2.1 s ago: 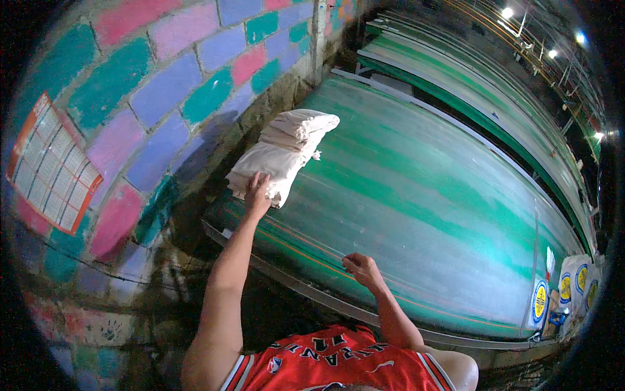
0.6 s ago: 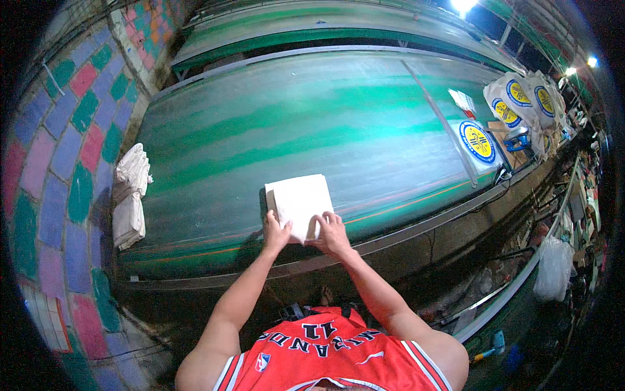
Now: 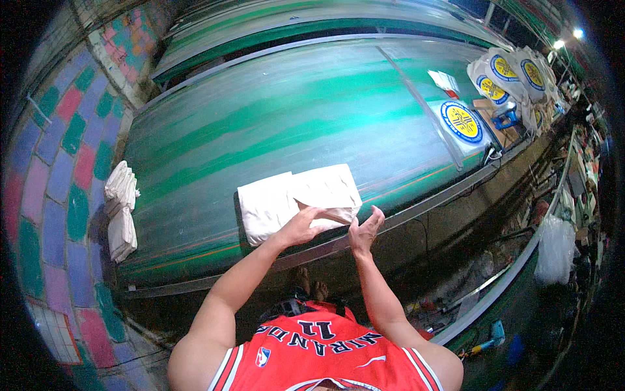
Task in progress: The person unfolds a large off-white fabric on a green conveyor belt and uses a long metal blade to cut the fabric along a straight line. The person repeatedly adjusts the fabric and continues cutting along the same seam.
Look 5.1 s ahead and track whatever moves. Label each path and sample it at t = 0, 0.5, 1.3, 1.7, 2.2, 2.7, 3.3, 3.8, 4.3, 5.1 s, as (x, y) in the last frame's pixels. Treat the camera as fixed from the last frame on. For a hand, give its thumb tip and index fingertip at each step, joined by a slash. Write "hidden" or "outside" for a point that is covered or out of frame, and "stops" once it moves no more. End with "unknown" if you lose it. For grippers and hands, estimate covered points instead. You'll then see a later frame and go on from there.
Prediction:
large off-white fabric: (299, 202) (293, 203) (268, 213) (274, 210) (287, 142) (286, 165) (297, 171) (302, 167) (294, 169) (280, 179)
left hand: (323, 230)/(327, 210) (265, 225)/(265, 219) (210, 216)/(197, 212) (208, 190)/(204, 186) (213, 181)/(214, 171) (218, 219)/(220, 210) (278, 176)/(278, 176) (285, 153)/(285, 153) (287, 189)/(287, 187) (271, 195)/(275, 195)
right hand: (360, 215)/(373, 208) (338, 222)/(343, 217) (343, 201)/(344, 190) (352, 182)/(349, 176) (378, 163)/(389, 141) (349, 158)/(357, 131) (380, 192)/(376, 193) (366, 180)/(366, 167) (297, 190)/(296, 177) (269, 163)/(274, 163)

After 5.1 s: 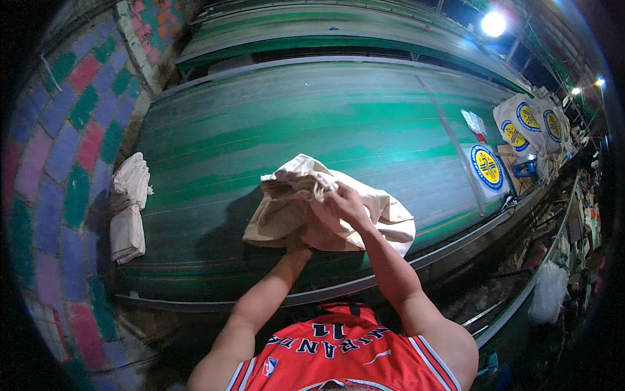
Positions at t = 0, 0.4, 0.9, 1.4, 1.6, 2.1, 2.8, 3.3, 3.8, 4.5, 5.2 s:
large off-white fabric: (324, 207) (342, 181) (338, 211) (363, 224) (377, 219) (377, 222) (366, 225) (370, 226) (353, 232) (365, 231) (385, 176)
left hand: (306, 219)/(311, 220) (311, 226)/(317, 219) (196, 207)/(198, 209) (354, 233)/(350, 222) (345, 223)/(342, 215) (427, 198)/(427, 201) (416, 215)/(417, 214) (389, 241)/(393, 220) (400, 253)/(402, 257) (397, 212)/(391, 203) (223, 201)/(228, 190)
right hand: (324, 193)/(326, 193) (389, 147)/(380, 140) (460, 179)/(452, 182) (459, 193)/(455, 190) (477, 176)/(474, 176) (446, 207)/(438, 202) (419, 207)/(419, 201) (452, 203)/(453, 199) (389, 215)/(389, 211) (404, 186)/(395, 186) (474, 142)/(471, 135)

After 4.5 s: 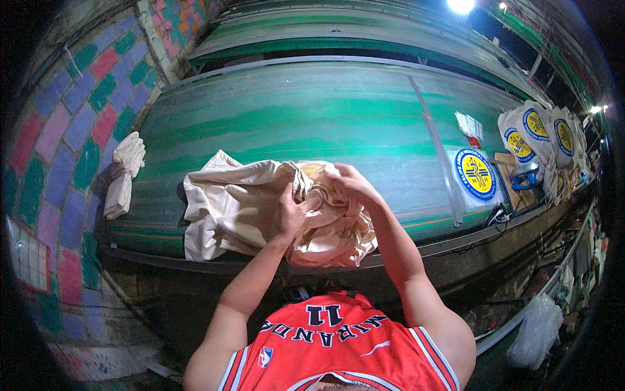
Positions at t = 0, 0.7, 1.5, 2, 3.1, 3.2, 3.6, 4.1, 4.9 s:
large off-white fabric: (278, 210) (299, 157) (313, 201) (309, 195) (290, 166) (288, 167) (287, 166) (281, 165) (285, 188)
left hand: (316, 197)/(310, 186) (167, 166)/(173, 158) (228, 192)/(214, 177) (207, 175)/(209, 177) (226, 191)/(225, 185) (229, 189)/(229, 183) (269, 202)/(260, 198) (211, 174)/(212, 173) (255, 185)/(247, 165)
right hand: (326, 170)/(326, 172) (434, 131)/(432, 123) (418, 183)/(428, 167) (416, 159)/(418, 160) (349, 154)/(350, 156) (362, 149)/(362, 150) (281, 198)/(286, 206) (337, 177)/(329, 177) (343, 198)/(354, 185)

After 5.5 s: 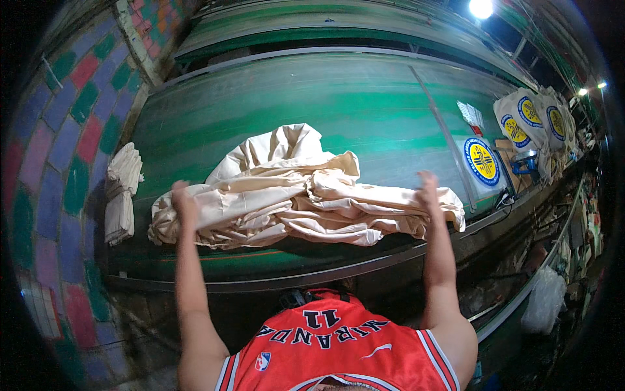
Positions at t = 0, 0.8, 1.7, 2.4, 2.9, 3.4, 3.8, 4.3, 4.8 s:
large off-white fabric: (303, 195) (308, 184) (295, 219) (302, 197) (308, 201) (316, 206) (330, 213) (314, 213) (308, 212)
left hand: (195, 200)/(184, 186) (171, 200)/(170, 197) (199, 189)/(197, 184) (184, 204)/(182, 197) (251, 198)/(246, 194) (290, 176)/(287, 167) (327, 204)/(337, 197) (330, 227)/(330, 221) (340, 228)/(337, 224)
right hand: (415, 193)/(419, 174) (427, 173)/(428, 169) (363, 194)/(364, 192) (425, 170)/(425, 167) (393, 188)/(395, 185) (367, 193)/(366, 191) (367, 179)/(364, 175) (339, 191)/(333, 185) (335, 193)/(334, 179)

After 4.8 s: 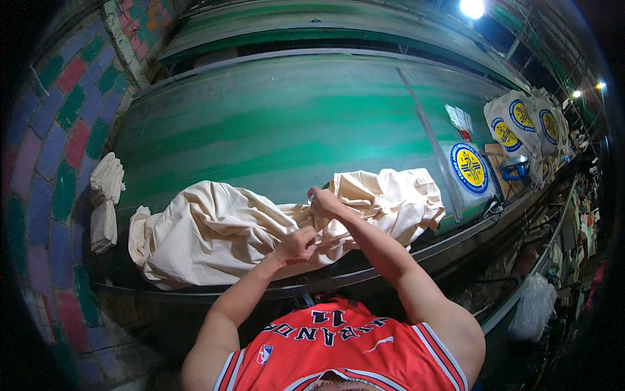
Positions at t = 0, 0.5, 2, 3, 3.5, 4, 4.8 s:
large off-white fabric: (283, 227) (277, 229) (321, 207) (330, 207) (317, 210) (302, 208) (279, 215)
long metal ruler blade: (436, 142) (436, 142) (436, 142) (431, 149) (412, 180) (415, 187) (405, 212)
left hand: (314, 244)/(311, 240) (301, 213)/(305, 203) (312, 243)/(305, 239) (339, 218)/(328, 210) (340, 219)/(329, 213) (310, 223)/(306, 223) (238, 223)/(241, 226)
right hand: (312, 206)/(311, 191) (392, 70)/(394, 56) (444, 208)/(441, 209) (446, 199)/(452, 194) (428, 175)/(414, 174) (421, 172)/(414, 174) (404, 206)/(403, 201)

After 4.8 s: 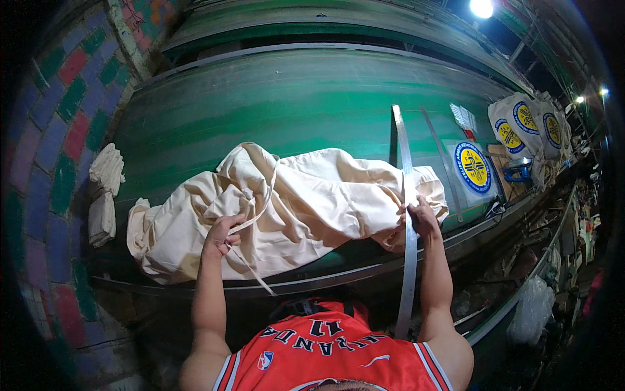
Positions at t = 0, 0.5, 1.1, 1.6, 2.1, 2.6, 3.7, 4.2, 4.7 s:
large off-white fabric: (283, 210) (285, 217) (309, 227) (297, 222) (263, 188) (255, 175) (270, 159) (260, 157) (263, 147)
long metal ruler blade: (409, 210) (353, 238) (338, 279) (319, 261) (306, 202) (297, 195) (295, 151) (288, 125) (295, 147)
left hand: (240, 218)/(244, 221) (207, 219)/(214, 219) (216, 237)/(229, 200) (214, 244)/(227, 213) (270, 217)/(274, 222) (306, 246)/(306, 255) (302, 191)/(306, 196) (279, 206)/(283, 209) (271, 211)/(271, 218)
right hand: (409, 204)/(408, 199) (370, 281)/(369, 281) (361, 322)/(361, 321) (343, 302)/(342, 300) (302, 202)/(303, 204) (292, 175)/(291, 177) (310, 214)/(308, 215) (298, 176)/(298, 180) (315, 225)/(314, 225)

